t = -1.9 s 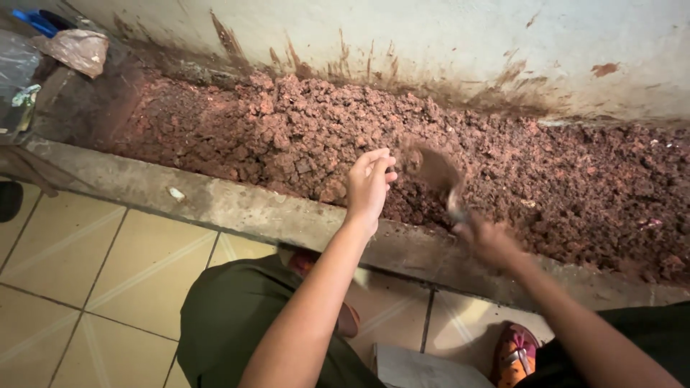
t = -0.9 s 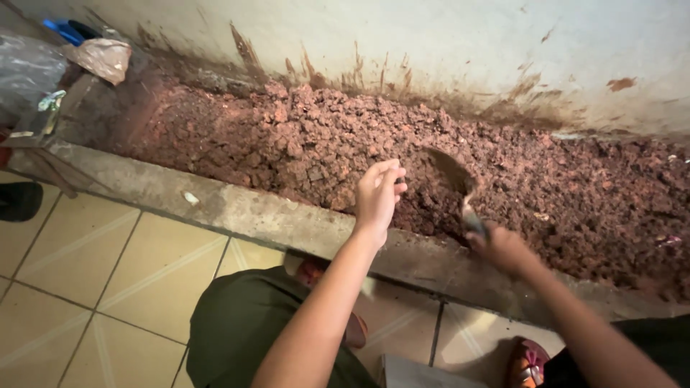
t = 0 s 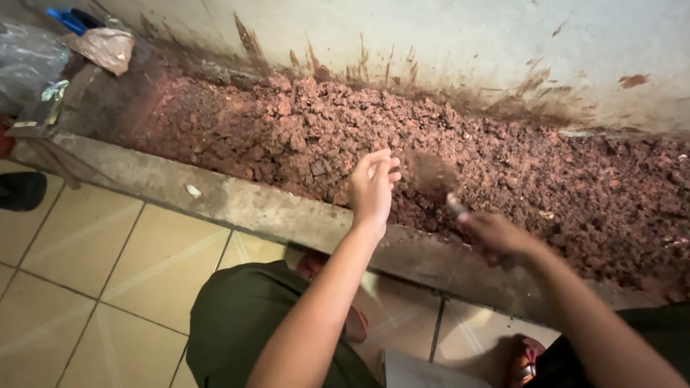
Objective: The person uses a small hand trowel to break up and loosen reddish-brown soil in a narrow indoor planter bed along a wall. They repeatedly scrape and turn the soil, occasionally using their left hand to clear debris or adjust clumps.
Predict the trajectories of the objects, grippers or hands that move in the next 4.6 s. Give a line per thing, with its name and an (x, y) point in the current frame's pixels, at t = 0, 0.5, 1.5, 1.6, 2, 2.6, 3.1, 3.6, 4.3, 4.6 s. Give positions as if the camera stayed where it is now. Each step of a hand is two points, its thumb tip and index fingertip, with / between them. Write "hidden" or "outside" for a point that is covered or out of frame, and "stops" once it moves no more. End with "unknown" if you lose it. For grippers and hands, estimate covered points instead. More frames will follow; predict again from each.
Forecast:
small hand trowel: (444, 193) (525, 114) (500, 171) (498, 200) (513, 172) (512, 205) (554, 163) (504, 198) (506, 203) (495, 201)
left hand: (388, 163)/(390, 153) (397, 164)/(402, 156) (405, 167)/(409, 160) (407, 166)/(409, 162) (407, 164)/(412, 160) (431, 171)/(432, 166) (425, 167)/(427, 165) (422, 170)/(426, 168) (499, 218)/(501, 218) (534, 262)/(503, 249)
right hand: (458, 226)/(465, 234) (513, 187)/(518, 189) (530, 216)/(530, 237) (521, 230)/(527, 243) (537, 218)/(561, 226) (533, 233)/(550, 258) (570, 210)/(566, 222) (525, 255)/(524, 244) (533, 250)/(525, 250) (503, 229)/(499, 232)

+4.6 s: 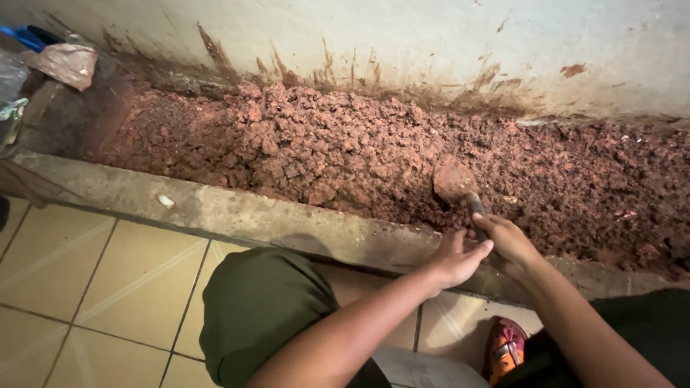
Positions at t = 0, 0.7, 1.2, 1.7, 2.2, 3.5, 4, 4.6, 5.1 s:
small hand trowel: (465, 192) (472, 177) (474, 178) (475, 176) (475, 175) (476, 177) (474, 176) (475, 177) (504, 196)
left hand: (498, 244)/(472, 236) (518, 196)/(493, 186) (499, 204)/(491, 188) (502, 200)/(490, 183) (508, 207)/(501, 187) (504, 210)/(501, 192) (501, 211)/(498, 193) (501, 207)/(498, 190) (548, 243)/(531, 223)
right hand: (473, 218)/(470, 222) (529, 162)/(498, 163) (525, 175)/(497, 174) (526, 176)/(496, 176) (528, 171)/(496, 171) (515, 176)/(490, 175) (512, 176)/(490, 174) (494, 175)/(479, 181) (515, 208)/(510, 222)

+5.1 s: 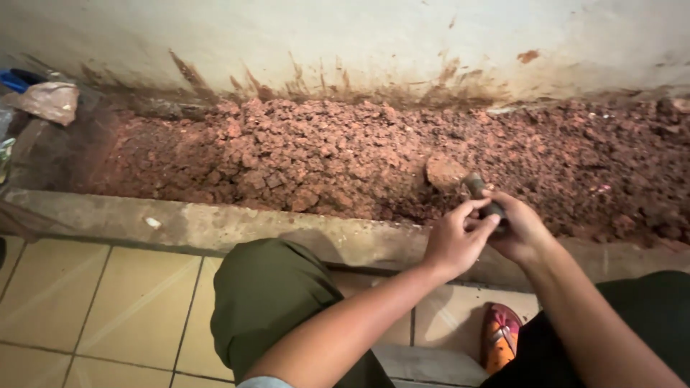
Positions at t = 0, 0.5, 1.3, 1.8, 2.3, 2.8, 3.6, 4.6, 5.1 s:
small hand trowel: (465, 180) (483, 199) (463, 175) (424, 172) (461, 185) (485, 202) (446, 184) (402, 177) (400, 187)
left hand: (501, 218)/(489, 202) (520, 255)/(512, 239) (482, 232)/(472, 225) (454, 214)/(442, 216) (461, 222)/(464, 224) (469, 232)/(471, 236) (464, 227)/(463, 228) (461, 200)/(439, 207) (433, 210)/(422, 204)
right hand: (480, 191)/(478, 205) (491, 221)/(491, 231) (457, 190)/(460, 197) (445, 219)/(448, 203) (480, 213)/(483, 229) (523, 211)/(528, 217) (465, 197)/(475, 199) (451, 198)/(448, 216) (444, 204)/(439, 216)

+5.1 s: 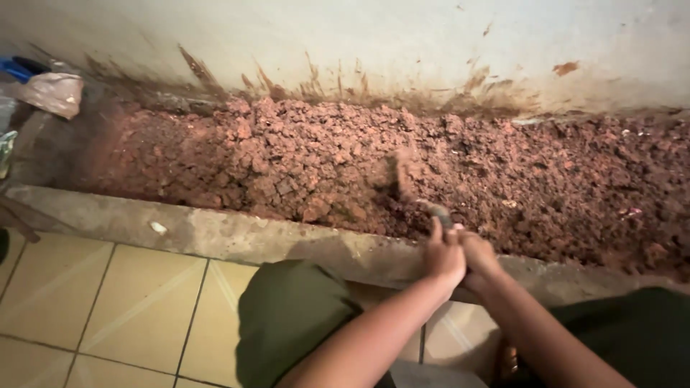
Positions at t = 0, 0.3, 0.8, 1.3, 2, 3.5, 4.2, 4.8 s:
small hand trowel: (415, 198) (487, 200) (392, 196) (330, 209) (350, 140) (375, 171) stops
left hand: (450, 226)/(438, 217) (510, 233)/(503, 224) (459, 238)/(448, 230) (390, 208)/(377, 207) (397, 189)/(372, 177) (406, 179)/(397, 173) (427, 186)/(401, 171) (399, 177)/(385, 167)
right hand: (461, 219)/(454, 230) (520, 226)/(511, 234) (424, 226)/(422, 224) (373, 229)/(370, 224) (401, 184)/(396, 211) (396, 169)/(396, 160) (410, 163)/(404, 168) (401, 158)/(398, 166)

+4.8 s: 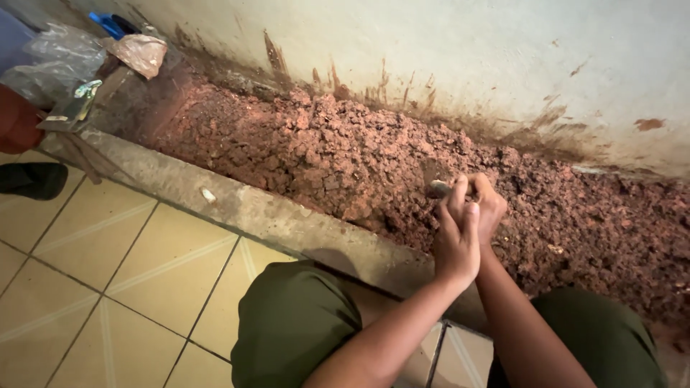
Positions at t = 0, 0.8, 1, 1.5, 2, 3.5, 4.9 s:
small hand trowel: (438, 186) (436, 174) (436, 171) (435, 165) (430, 187) (369, 158) (314, 144)
left hand: (478, 199)/(458, 187) (434, 185)/(402, 161) (433, 169)/(408, 148) (407, 136)/(402, 135) (393, 138)/(404, 144) (315, 115)/(318, 114) (247, 115)/(256, 113)
right hand: (466, 182)/(461, 189) (420, 152)/(426, 162) (424, 144)/(431, 152) (445, 144)/(450, 152) (435, 207)/(439, 212) (376, 202)/(389, 185) (344, 173)/(356, 171)

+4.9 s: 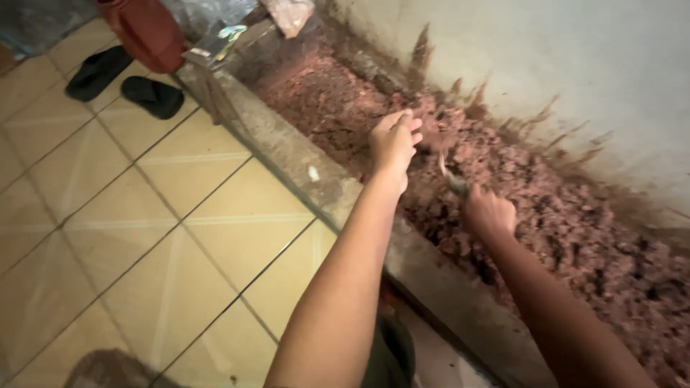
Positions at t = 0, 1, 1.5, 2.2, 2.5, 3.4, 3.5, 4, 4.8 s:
small hand trowel: (442, 160) (510, 236) (434, 204) (489, 205) (465, 183) (414, 186) (407, 182) (513, 210) (431, 169)
left hand: (408, 115)/(411, 113) (380, 122)/(384, 121) (368, 120)/(368, 120) (387, 114)/(387, 114) (409, 107)/(413, 107) (393, 112)/(394, 109) (392, 109)/(393, 108) (403, 109)/(404, 106) (417, 98)/(419, 96)
right hand: (465, 202)/(477, 203) (584, 272)/(575, 243) (471, 243)/(480, 231) (545, 252)/(547, 235) (500, 223)/(514, 221) (415, 217)/(424, 215) (410, 212)/(421, 208) (496, 248)/(517, 246) (444, 212)/(451, 189)

